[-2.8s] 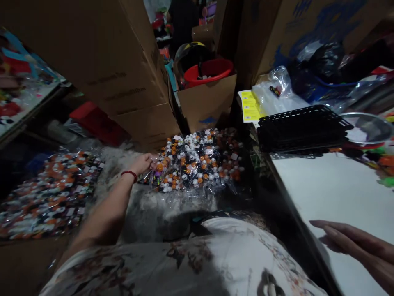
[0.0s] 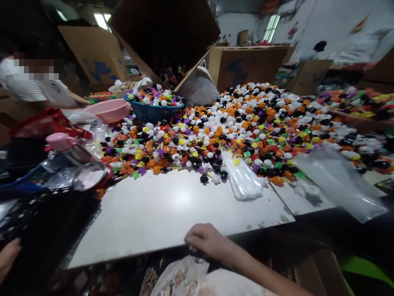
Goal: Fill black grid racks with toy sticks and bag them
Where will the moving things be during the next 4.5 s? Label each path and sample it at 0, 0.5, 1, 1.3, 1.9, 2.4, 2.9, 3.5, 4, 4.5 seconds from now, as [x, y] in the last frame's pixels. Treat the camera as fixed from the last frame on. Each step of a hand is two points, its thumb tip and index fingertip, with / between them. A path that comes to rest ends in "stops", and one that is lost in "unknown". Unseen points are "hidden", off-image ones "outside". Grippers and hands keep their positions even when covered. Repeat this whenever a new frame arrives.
black grid rack: [83, 239] [131, 228] [168, 219] [168, 219] [168, 218] [170, 212] [164, 214] [160, 214] stops
black-headed purple toy stick: [204, 177] [203, 178] [194, 178] [165, 193] [118, 212] [112, 215] [98, 220] stops
right hand: [188, 240]/[187, 246] [209, 176]/[207, 177] [198, 177]/[199, 178] [171, 202]/[173, 201] [138, 214]/[141, 212] [141, 215]/[139, 215] [180, 153]/[179, 150] [180, 157]/[183, 158] [174, 168]/[176, 163] [196, 165]/[199, 167]

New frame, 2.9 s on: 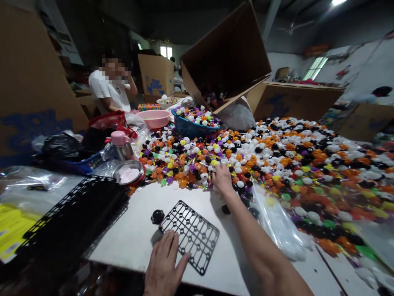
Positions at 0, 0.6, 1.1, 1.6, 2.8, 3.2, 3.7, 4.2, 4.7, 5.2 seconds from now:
black grid rack: [190, 235] [187, 235] [187, 235] [187, 235] [187, 235] [185, 237] [189, 240] [190, 244] [192, 237] [188, 238]
black-headed purple toy stick: [158, 218] [158, 218] [158, 218] [158, 218] [158, 218] [148, 233] [151, 233] [151, 230] [151, 234] [151, 230]
white ghost purple toy stick: hidden hidden hidden hidden hidden [209, 197] [174, 208] [163, 216] [159, 217] [159, 218]
left hand: [185, 252]/[179, 235] [186, 254]/[178, 242] [187, 255]/[178, 245] [186, 253]/[178, 246] [174, 257]/[173, 243] [158, 233]/[152, 235] [159, 234]/[158, 235] [159, 233]/[157, 239] [159, 233]/[155, 235] [159, 238]/[154, 231]
right hand: [213, 173]/[211, 169] [211, 176]/[214, 178] [207, 188]/[209, 182] [230, 191]/[230, 194] [211, 192]/[212, 195] [211, 198]/[212, 199] [165, 220]/[165, 218] [165, 224]/[161, 225] [162, 224]/[160, 222] [205, 199]/[202, 196]

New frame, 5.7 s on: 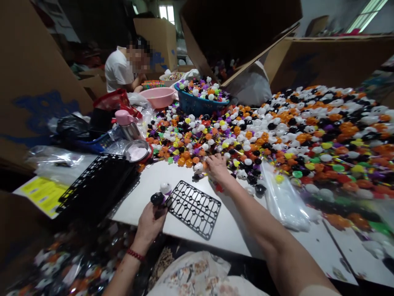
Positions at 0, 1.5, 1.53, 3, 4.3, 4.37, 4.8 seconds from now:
black grid rack: [193, 209] [196, 207] [196, 207] [166, 190] stops
black-headed purple toy stick: [158, 201] hidden hidden [133, 188] stops
black and yellow toy stick: [196, 178] [196, 178] [196, 178] [196, 178] [250, 202] [250, 201] [249, 210]
black toy head: hidden hidden hidden hidden [219, 189] [219, 190] [225, 205]
left hand: [166, 207]/[164, 203] [175, 190]/[178, 174] [176, 190]/[179, 174] [185, 183]/[187, 177] [215, 191]/[225, 183] [216, 193]/[224, 186] [226, 196]/[228, 204]
right hand: [209, 166]/[207, 163] [220, 174]/[217, 174] [223, 173]/[220, 173] [199, 171]/[195, 167] [251, 205]/[244, 197] [250, 205]/[243, 199] [247, 211]/[240, 206]

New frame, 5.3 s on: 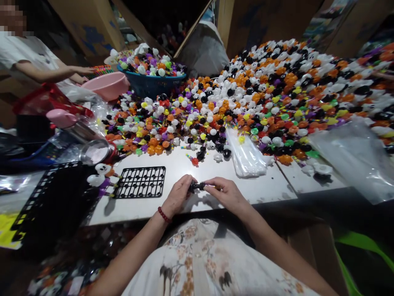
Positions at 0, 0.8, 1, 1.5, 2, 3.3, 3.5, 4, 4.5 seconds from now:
black and yellow toy stick: [201, 187] [211, 161] [218, 157] [218, 157] [218, 157] [218, 157] [218, 157] [218, 157] hidden
black toy head: [193, 187] [207, 158] [212, 155] [212, 155] [212, 155] [212, 155] [212, 155] [212, 155] hidden
red toy stick: [195, 162] [195, 161] [201, 166] [210, 166] [211, 166] [216, 173] [213, 164] stops
black toy head: hidden [200, 154] [200, 154] [202, 155] [203, 165] [212, 168] [208, 161] [205, 158] [205, 158]
left hand: [192, 176]/[196, 185] [194, 162]/[195, 159] [199, 169]/[201, 169] [202, 160]/[203, 152] [204, 173]/[206, 164] [207, 171]/[207, 178] [203, 171]/[203, 174] [196, 161]/[195, 157] [186, 153]/[188, 156]
right hand: [206, 187]/[202, 186] [214, 171]/[210, 162] [206, 172]/[204, 158] [214, 166]/[211, 161] [215, 168]/[211, 165] [208, 185]/[205, 185] [213, 175]/[211, 171] [218, 154]/[214, 149] [208, 152]/[201, 152]

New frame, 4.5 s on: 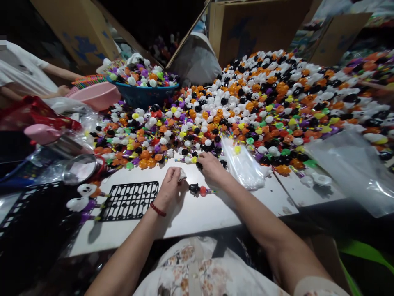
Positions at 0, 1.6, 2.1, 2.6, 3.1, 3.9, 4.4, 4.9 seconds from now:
white ghost toy stick: [182, 175] [181, 184] [190, 170] hidden hidden [201, 187] [197, 190] [194, 194]
left hand: [180, 169]/[182, 171] [171, 170]/[174, 169] [188, 169]/[188, 169] [205, 163]/[207, 156] [196, 161]/[192, 165] [198, 174]/[199, 186] [192, 182]/[191, 189] [197, 176]/[196, 174]
right hand: [204, 165]/[197, 165] [194, 184]/[189, 180] [195, 176]/[196, 163] [210, 170]/[207, 165] [206, 175]/[203, 168] [205, 190]/[201, 188] [215, 169]/[215, 164] [206, 171]/[207, 172]

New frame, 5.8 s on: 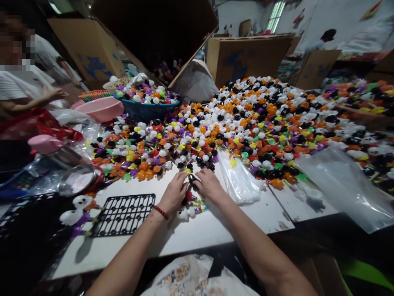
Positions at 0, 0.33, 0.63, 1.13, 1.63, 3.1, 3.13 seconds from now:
black toy stick with yellow stem: hidden hidden [204, 173] [187, 170] [171, 176] [177, 187] [177, 187]
left hand: [187, 183]/[192, 175] [180, 181]/[183, 179] [183, 174]/[185, 172] [170, 172]/[175, 173] [162, 170]/[169, 177] [171, 178]/[168, 186] [171, 178]/[168, 186]
right hand: [194, 180]/[193, 179] [208, 173]/[208, 169] [203, 178]/[203, 174] [186, 162]/[188, 161] [175, 173]/[181, 173] [188, 171]/[186, 171] [188, 170]/[186, 170]

